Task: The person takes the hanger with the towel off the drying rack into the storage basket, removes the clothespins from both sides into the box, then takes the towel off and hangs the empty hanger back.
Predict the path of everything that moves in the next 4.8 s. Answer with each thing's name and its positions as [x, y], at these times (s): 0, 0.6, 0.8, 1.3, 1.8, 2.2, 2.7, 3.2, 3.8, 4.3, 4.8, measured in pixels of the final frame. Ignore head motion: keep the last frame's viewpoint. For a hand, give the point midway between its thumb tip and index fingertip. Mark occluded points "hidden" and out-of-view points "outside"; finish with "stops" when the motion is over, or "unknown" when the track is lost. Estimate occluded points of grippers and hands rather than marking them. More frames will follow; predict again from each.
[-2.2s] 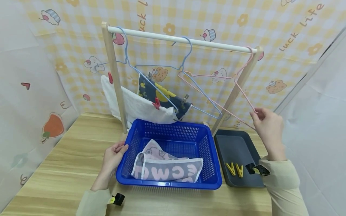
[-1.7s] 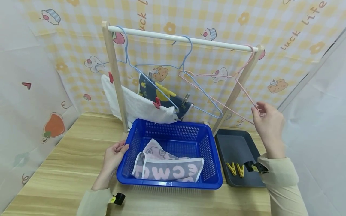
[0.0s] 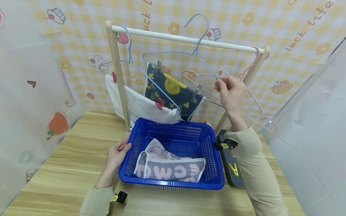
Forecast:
blue wire hanger: [194, 60] [222, 55] [229, 57] [252, 64] [253, 87] [252, 100] [251, 108] [211, 105] [188, 120] [186, 123] [184, 128]
navy and yellow patterned towel: [173, 92] [188, 94] [192, 93] [204, 99] [210, 121] [210, 133] [204, 137] [175, 139] [165, 157] [164, 160] [161, 162]
gray clothespin: [197, 91] [219, 92] [223, 94] [242, 102] [247, 123] [247, 135] [244, 138] [212, 132] [197, 145] [195, 153] [194, 160]
gray clothespin: [158, 67] [176, 62] [180, 63] [193, 67] [197, 89] [197, 104] [191, 113] [157, 117] [145, 135] [146, 139] [144, 144]
left hand: [127, 143] [126, 143] [119, 141] [119, 141] [119, 141] [119, 141] [119, 141] [119, 141] [116, 132] [122, 135] [124, 139]
right hand: [216, 78] [244, 77] [253, 78] [277, 91] [284, 114] [281, 125] [276, 129] [238, 122] [216, 132] [209, 139] [206, 143]

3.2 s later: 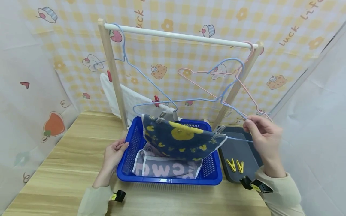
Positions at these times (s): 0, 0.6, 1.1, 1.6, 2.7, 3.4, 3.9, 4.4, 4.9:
blue wire hanger: [217, 104] [193, 119] [191, 123] [189, 128] [182, 127] [182, 126] [182, 125] stops
navy and yellow patterned towel: [180, 139] [170, 156] [169, 159] [167, 161] stops
gray clothespin: [218, 132] [202, 144] [201, 152] [200, 159] [198, 153] [198, 152] [199, 145] [206, 140] [231, 140]
gray clothespin: [161, 117] [149, 135] [151, 138] [148, 144] [145, 144] stops
left hand: [124, 142] [121, 133] [127, 136] [129, 140] [126, 142] stops
right hand: [245, 121] [222, 132] [216, 138] [212, 142] [206, 138] [197, 147] [201, 139] [208, 136] [231, 135]

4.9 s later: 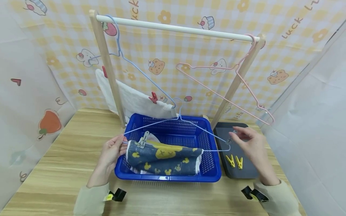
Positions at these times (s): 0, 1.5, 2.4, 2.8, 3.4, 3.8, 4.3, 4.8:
gray clothespin: [231, 138] [251, 159] [249, 166] stops
right hand: [231, 132] [249, 155] [247, 161] [246, 161] [245, 140] [234, 135] [198, 131] [182, 132]

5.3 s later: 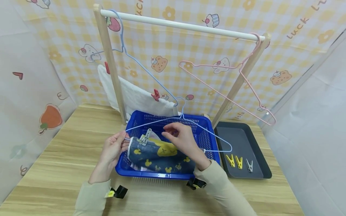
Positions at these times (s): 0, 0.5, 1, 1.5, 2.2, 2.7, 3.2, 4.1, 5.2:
gray clothespin: [145, 137] [144, 138] [144, 140] [146, 135] [172, 131] [202, 129] [228, 131] [237, 138] [226, 143]
right hand: [161, 132] [147, 134] [145, 135] [148, 129] [170, 128] [198, 127] [224, 130] [235, 135] [225, 145]

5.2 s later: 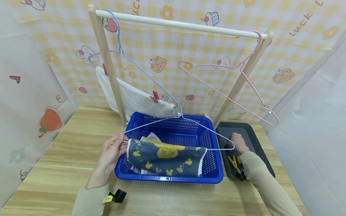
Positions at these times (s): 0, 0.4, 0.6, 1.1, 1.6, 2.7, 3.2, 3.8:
blue wire hanger: [181, 119] [180, 118] [181, 118] [181, 116] [183, 112] [181, 103] stops
navy and yellow patterned towel: [166, 158] [167, 157] [167, 157] [168, 155] [168, 153] [173, 150] stops
left hand: [122, 136] [123, 136] [123, 136] [124, 134] [126, 131] [123, 126] stops
right hand: [227, 145] [227, 144] [228, 143] [219, 152] [204, 148] [206, 150] [207, 151] [211, 146]

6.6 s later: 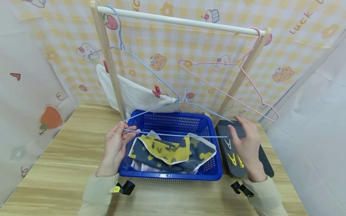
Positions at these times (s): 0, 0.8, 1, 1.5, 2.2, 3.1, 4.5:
blue wire hanger: [183, 104] [191, 110] [195, 111] [222, 112] [256, 66] [223, 68] [221, 68]
left hand: [121, 124] [128, 126] [134, 128] [119, 129] [123, 135] stops
right hand: [230, 122] [235, 131] [242, 132] [279, 136] [322, 107] [261, 104] [147, 74]

